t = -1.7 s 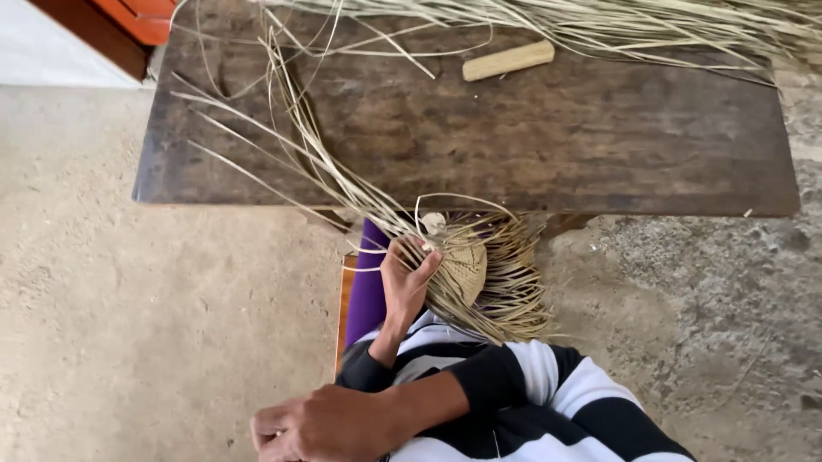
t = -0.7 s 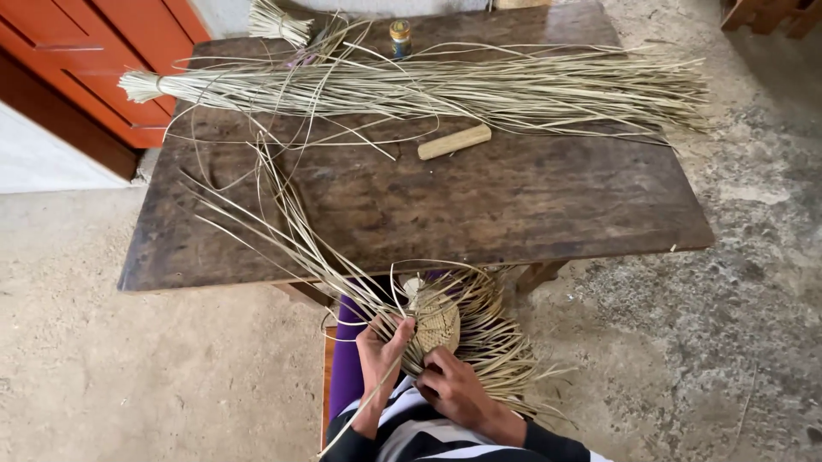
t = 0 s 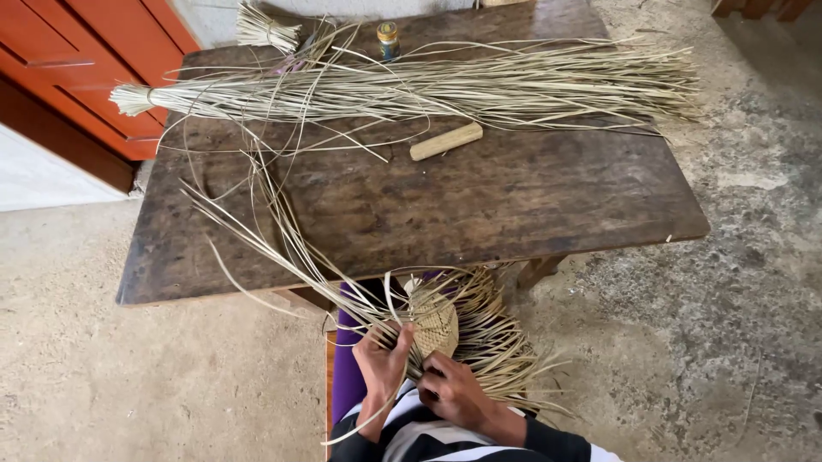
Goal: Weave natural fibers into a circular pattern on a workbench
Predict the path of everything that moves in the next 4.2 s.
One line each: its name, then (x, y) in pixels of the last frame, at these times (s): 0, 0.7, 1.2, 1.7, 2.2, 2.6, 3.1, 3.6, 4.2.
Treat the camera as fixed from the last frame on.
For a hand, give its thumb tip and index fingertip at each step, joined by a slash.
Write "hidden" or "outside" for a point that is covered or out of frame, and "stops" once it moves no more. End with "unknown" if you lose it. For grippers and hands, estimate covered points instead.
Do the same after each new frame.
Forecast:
round woven straw piece with loose fibers: (433, 326) (432, 326) (427, 325) (419, 324) (416, 323) (414, 320) (412, 326) (400, 340) (403, 340)
left hand: (408, 323)/(404, 330) (240, 244)/(231, 249) (411, 398)/(410, 410) (389, 343)/(384, 348) (380, 351)/(377, 358) (383, 348)/(389, 358) (381, 349)/(387, 353) (385, 346)/(390, 345) (386, 348)/(391, 345)
right hand: (418, 391)/(421, 389) (415, 386)/(418, 388) (425, 386)/(422, 381) (412, 377)/(416, 383) (414, 376)/(415, 381) (415, 371)/(416, 380) (433, 351)/(418, 326) (399, 301)/(391, 304) (382, 354)/(380, 336)

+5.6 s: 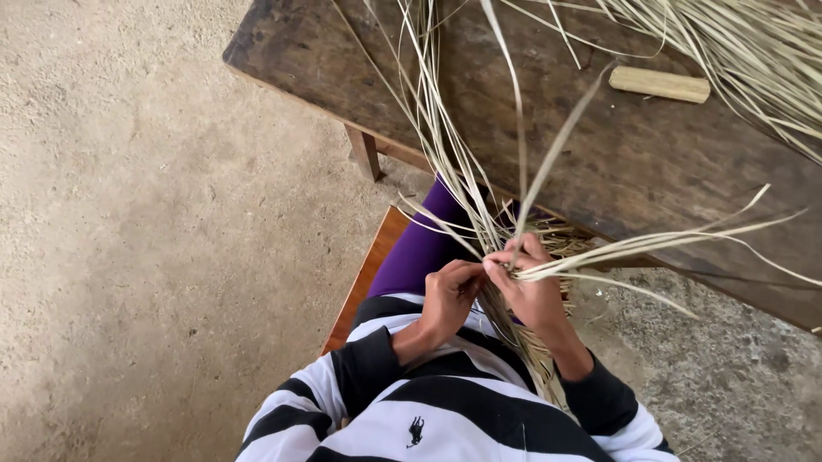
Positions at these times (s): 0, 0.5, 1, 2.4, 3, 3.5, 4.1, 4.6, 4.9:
left hand: (481, 275)/(489, 269) (484, 266)/(490, 265) (484, 263)/(490, 264) (477, 258)/(483, 258) (481, 263)/(483, 260) (483, 260)/(487, 266) (482, 271)/(481, 283) (491, 267)/(491, 274) (484, 274)/(483, 276)
right hand: (485, 266)/(487, 262) (488, 281)/(492, 278) (495, 273)/(497, 279) (488, 273)/(490, 271) (481, 249)/(491, 247) (493, 273)/(487, 278) (484, 258)/(492, 261) (499, 278)/(494, 284) (498, 250)/(494, 256)

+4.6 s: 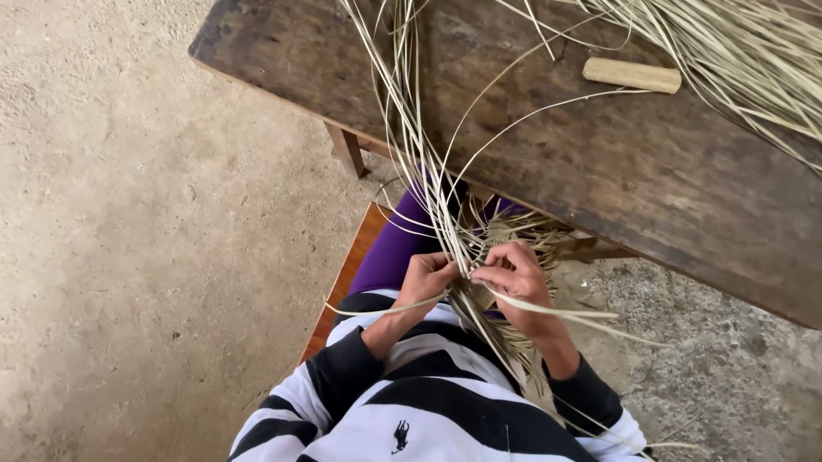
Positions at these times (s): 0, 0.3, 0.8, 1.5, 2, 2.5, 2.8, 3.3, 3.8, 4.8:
round woven straw piece with loose fibers: (489, 272) (484, 273) (480, 273) (486, 277) (488, 277) (480, 279) (477, 278) (488, 272) (481, 269) (506, 261)
left hand: (471, 262)/(471, 269) (464, 268)/(463, 271) (464, 267)/(463, 276) (459, 267)/(461, 272) (469, 265)/(468, 274) (460, 271)/(455, 276) (458, 270)/(453, 273) (462, 255)/(461, 265) (455, 259)/(452, 265) (474, 276)/(460, 273)
right hand: (476, 272)/(471, 279) (475, 244)/(471, 250) (463, 240)/(468, 222) (460, 253)/(462, 250) (464, 254)/(468, 252) (451, 247)/(452, 248) (446, 241)/(444, 241) (484, 277)/(479, 277) (472, 228)/(481, 229) (504, 274)/(450, 282)

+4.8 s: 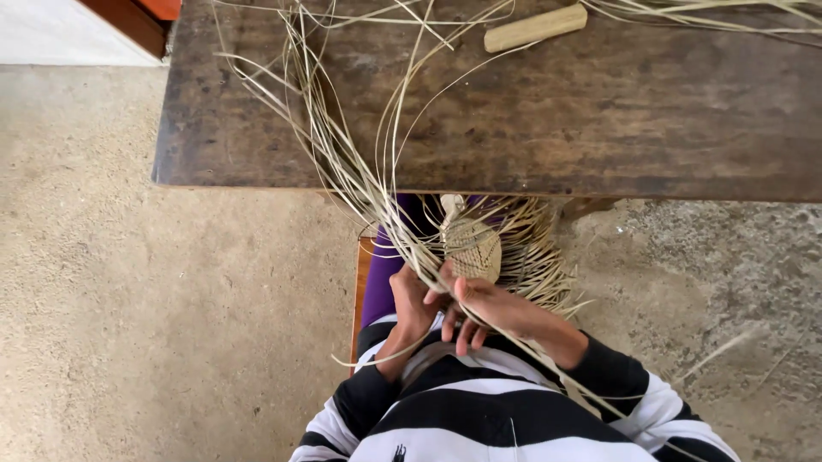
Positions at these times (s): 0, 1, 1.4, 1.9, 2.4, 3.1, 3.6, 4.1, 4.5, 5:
round woven straw piece with loose fibers: (470, 250) (472, 248) (459, 244) (456, 250) (487, 245) (468, 238) (465, 239) (466, 236) (466, 243) (450, 261)
left hand: (450, 275)/(437, 277) (442, 250)/(439, 262) (445, 259)/(442, 257) (443, 259)/(407, 248) (475, 245)/(456, 222) (444, 288)/(441, 281) (428, 252)/(421, 257) (429, 257)/(435, 262) (425, 265)/(433, 263) (428, 267)/(432, 263)
right hand: (457, 268)/(427, 289) (636, 377)/(658, 382) (456, 255)/(452, 254) (446, 249)/(446, 252) (356, 361)/(345, 368) (447, 284)/(473, 296) (439, 280)/(454, 298) (446, 282)/(459, 294) (489, 268)/(485, 250) (422, 277)/(420, 278)

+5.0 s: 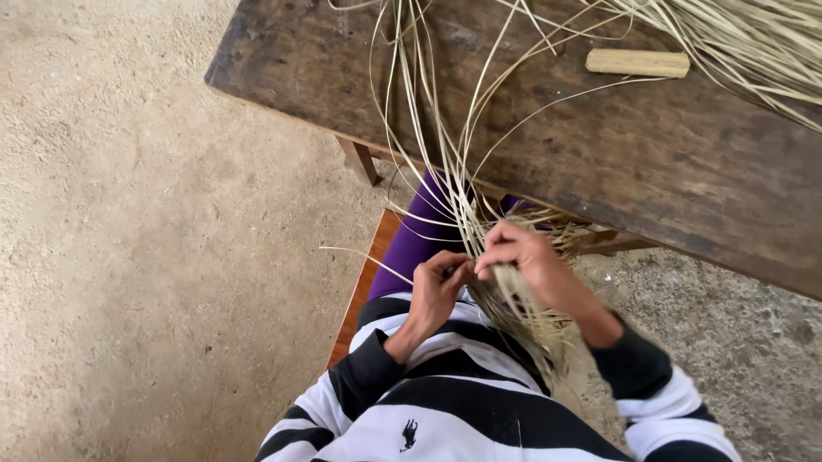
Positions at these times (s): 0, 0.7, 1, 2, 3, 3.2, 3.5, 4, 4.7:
left hand: (471, 262)/(474, 259) (474, 261)/(476, 262) (473, 261)/(475, 262) (469, 263)/(473, 256) (471, 273)/(474, 273) (469, 274)/(471, 276) (466, 264)/(472, 262) stops
right hand: (482, 271)/(480, 271) (485, 260)/(484, 257) (490, 266)/(479, 246) (476, 283)/(475, 279) (472, 263)/(479, 263) (466, 254)/(471, 255) (478, 277)/(483, 281) (490, 275)/(481, 271) (463, 255)/(476, 240)

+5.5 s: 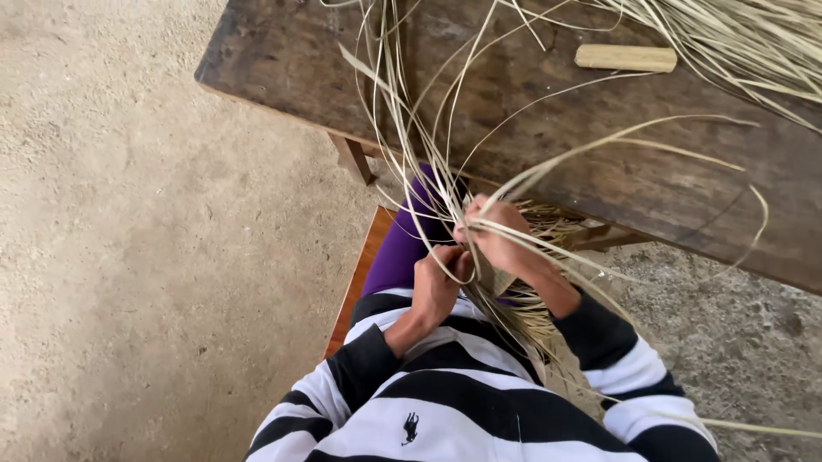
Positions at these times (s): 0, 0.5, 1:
right hand: (451, 239)/(462, 232) (455, 252)/(471, 249) (462, 235)/(462, 232)

